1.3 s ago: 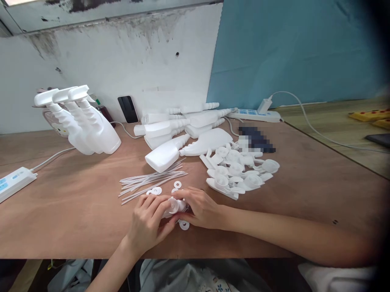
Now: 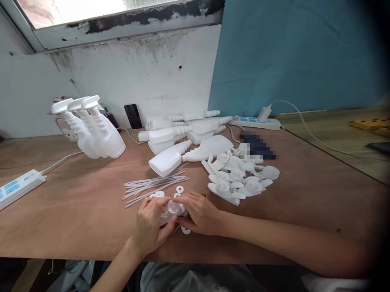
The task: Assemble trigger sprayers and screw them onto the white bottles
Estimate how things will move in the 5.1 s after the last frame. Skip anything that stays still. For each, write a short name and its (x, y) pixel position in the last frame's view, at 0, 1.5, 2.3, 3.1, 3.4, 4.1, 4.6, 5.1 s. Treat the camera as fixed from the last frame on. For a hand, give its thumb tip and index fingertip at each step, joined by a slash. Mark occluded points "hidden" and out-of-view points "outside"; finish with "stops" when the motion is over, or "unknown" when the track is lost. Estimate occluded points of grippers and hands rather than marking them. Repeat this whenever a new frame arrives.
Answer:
white trigger sprayer head: (173, 211) (170, 210) (171, 211) (173, 220) stops
thin plastic dip tube: hidden (155, 184) (141, 140) (149, 162) (156, 163) (170, 164) (160, 163) (142, 170)
left hand: (171, 214)/(171, 202) (135, 189)/(132, 195) (151, 184)/(151, 187) (168, 210)/(172, 211) (170, 210)/(173, 210) (171, 210)/(173, 210) (172, 213)/(173, 216) (171, 212)/(171, 217)

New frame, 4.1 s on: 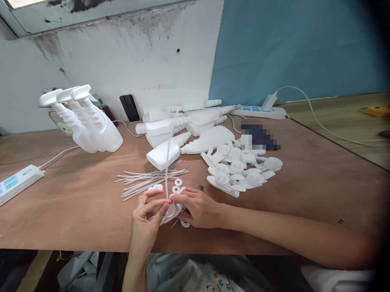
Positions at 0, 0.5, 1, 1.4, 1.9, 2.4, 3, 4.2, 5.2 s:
white trigger sprayer head: (171, 212) (172, 211) (172, 212) (172, 212) (170, 211) (173, 211) (176, 210) (270, 122) (260, 124)
thin plastic dip tube: (168, 156) (157, 155) (138, 163) (165, 158) (165, 159) (146, 159) (176, 158) (214, 116) (205, 129)
white plastic bottle: (166, 152) (166, 152) (166, 152) (166, 152) (166, 152) (166, 152) (166, 152) (140, 138) (137, 140)
left hand: (168, 203)/(171, 202) (169, 206)/(171, 209) (169, 205)/(169, 210) (168, 204)/(168, 209) (167, 202)/(169, 210) (165, 206)/(169, 215) (167, 202)/(171, 210) (112, 140)/(124, 141) (107, 142)/(122, 143)
right hand: (176, 212)/(170, 202) (175, 213)/(171, 203) (176, 212)/(169, 202) (176, 212)/(169, 202) (177, 210)/(169, 203) (177, 211)/(169, 204) (177, 210)/(169, 203) (269, 123)/(275, 124) (260, 126)/(265, 129)

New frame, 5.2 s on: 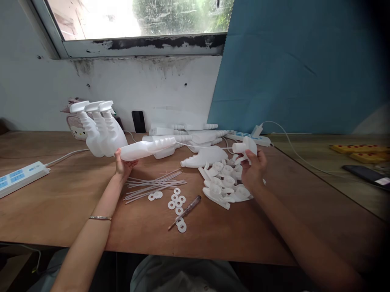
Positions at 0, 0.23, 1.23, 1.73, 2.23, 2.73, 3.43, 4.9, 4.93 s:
white trigger sprayer head: (246, 148) (237, 152) (209, 193) (210, 188) (206, 189) (216, 185) (212, 186) (207, 196) (205, 196)
thin plastic dip tube: (204, 147) (201, 154) hidden hidden hidden hidden hidden hidden hidden
white plastic bottle: (144, 149) (149, 154) (163, 169) (167, 163) (166, 165) (170, 165) (170, 168) (157, 174) (157, 175)
left hand: (119, 148)/(130, 150) (125, 148)/(136, 152) (137, 159)/(149, 150) (146, 162)/(143, 154) (143, 156)/(146, 153) (151, 167)/(149, 154) (160, 171)/(159, 157) (191, 191)/(202, 179) (191, 191)/(202, 179)
right hand: (246, 149)/(250, 152) (233, 158)/(240, 153) (202, 193)/(204, 187) (203, 188)/(206, 180) (206, 189)/(202, 181) (202, 185)/(208, 178) (200, 187)/(204, 178) (190, 205)/(185, 207) (190, 205)/(185, 208)

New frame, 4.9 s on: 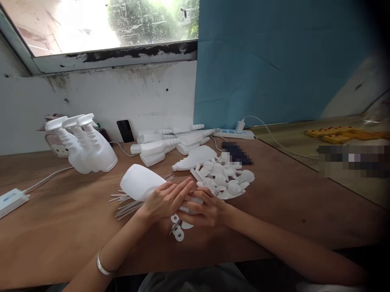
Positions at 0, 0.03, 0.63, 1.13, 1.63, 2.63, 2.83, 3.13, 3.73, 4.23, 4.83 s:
white trigger sprayer head: (194, 201) (191, 202) (178, 193) (2, 153) (31, 143) (32, 137) stops
white plastic bottle: (145, 184) (145, 185) (133, 184) (61, 183) (65, 181) (61, 171) stops
white trigger sprayer head: hidden hidden (209, 196) (209, 196) (209, 196) (209, 196) (209, 196) (209, 196) (209, 196) (205, 197) (196, 211)
white ring washer: (165, 213) (165, 213) (165, 213) (165, 213) (165, 213) (165, 213) (165, 213) (165, 213) (167, 217) (155, 225) (153, 261)
left hand: (182, 196)/(192, 182) (182, 197)/(191, 182) (166, 191)/(176, 179) (43, 157)/(42, 158) (70, 166)/(51, 168) unknown
right hand: (183, 210)/(178, 214) (184, 211)/(178, 215) (185, 216)/(185, 220) (185, 216)/(177, 217) (186, 213)/(176, 212) (179, 224)/(170, 221) (178, 217)/(171, 210) (189, 198)/(182, 188) (216, 203)/(213, 193) (214, 206)/(206, 196) (209, 230)/(200, 227)

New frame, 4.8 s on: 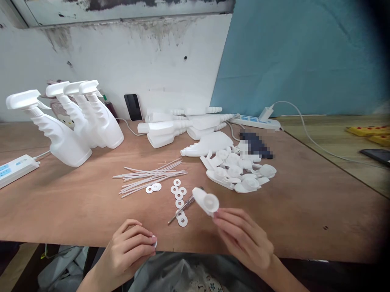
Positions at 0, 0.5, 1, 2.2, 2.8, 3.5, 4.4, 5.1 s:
white trigger sprayer head: (206, 201) (177, 230) (178, 232) (182, 235) (184, 234) (178, 232) (180, 231) (182, 229)
white ring washer: (155, 242) (183, 230) (178, 229) hidden hidden hidden hidden hidden
white ring washer: (179, 195) (179, 195) (179, 195) (177, 195) (183, 191) (176, 234) stops
left hand: (152, 247)/(159, 251) (180, 229)/(181, 229) (178, 243)/(182, 221) (181, 244)/(181, 237) (181, 241)/(185, 235) (179, 240)/(173, 224) (181, 244)/(181, 229) (181, 241)/(184, 238)
right hand: (218, 223)/(210, 220) (196, 244)/(185, 242) (198, 238)/(185, 232) (177, 201)/(175, 191) (181, 195)/(180, 191) (174, 229)/(171, 227) (185, 236)/(181, 238) (193, 232)/(183, 235)

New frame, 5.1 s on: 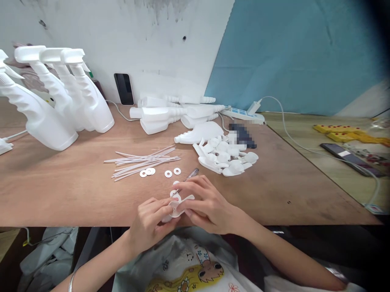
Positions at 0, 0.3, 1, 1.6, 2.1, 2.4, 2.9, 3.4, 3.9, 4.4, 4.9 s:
white trigger sprayer head: (177, 207) (176, 209) (176, 209) (175, 208) (172, 210) (174, 210) (174, 208) (173, 207) (177, 225) (178, 227) (175, 211)
clear-handled screwdriver: (187, 181) (187, 181) (187, 181) (187, 181) (187, 181) (187, 181) (183, 184) (183, 173) stops
white ring washer: (177, 171) (177, 171) (172, 175) (171, 203) hidden hidden hidden hidden hidden hidden hidden
white ring washer: (168, 174) (168, 174) (166, 175) (171, 207) (171, 210) (173, 209) hidden hidden hidden hidden hidden
left hand: (176, 216)/(179, 213) (175, 215)/(176, 204) (175, 216)/(175, 202) (174, 217)/(169, 198) (175, 217)/(174, 203) (176, 216)/(178, 212) (174, 216)/(169, 201) (174, 215)/(167, 195) (178, 230)/(182, 216) (179, 233)/(184, 219) (174, 219)/(169, 198)
right hand: (188, 208)/(179, 211) (181, 179)/(174, 170) (168, 177)/(165, 177) (181, 204)/(172, 199) (180, 217)/(177, 209) (179, 212)/(179, 209) (188, 185)/(179, 184) (186, 175)/(182, 173) (180, 190)/(176, 191) (177, 206)/(173, 204) (181, 194)/(179, 194)

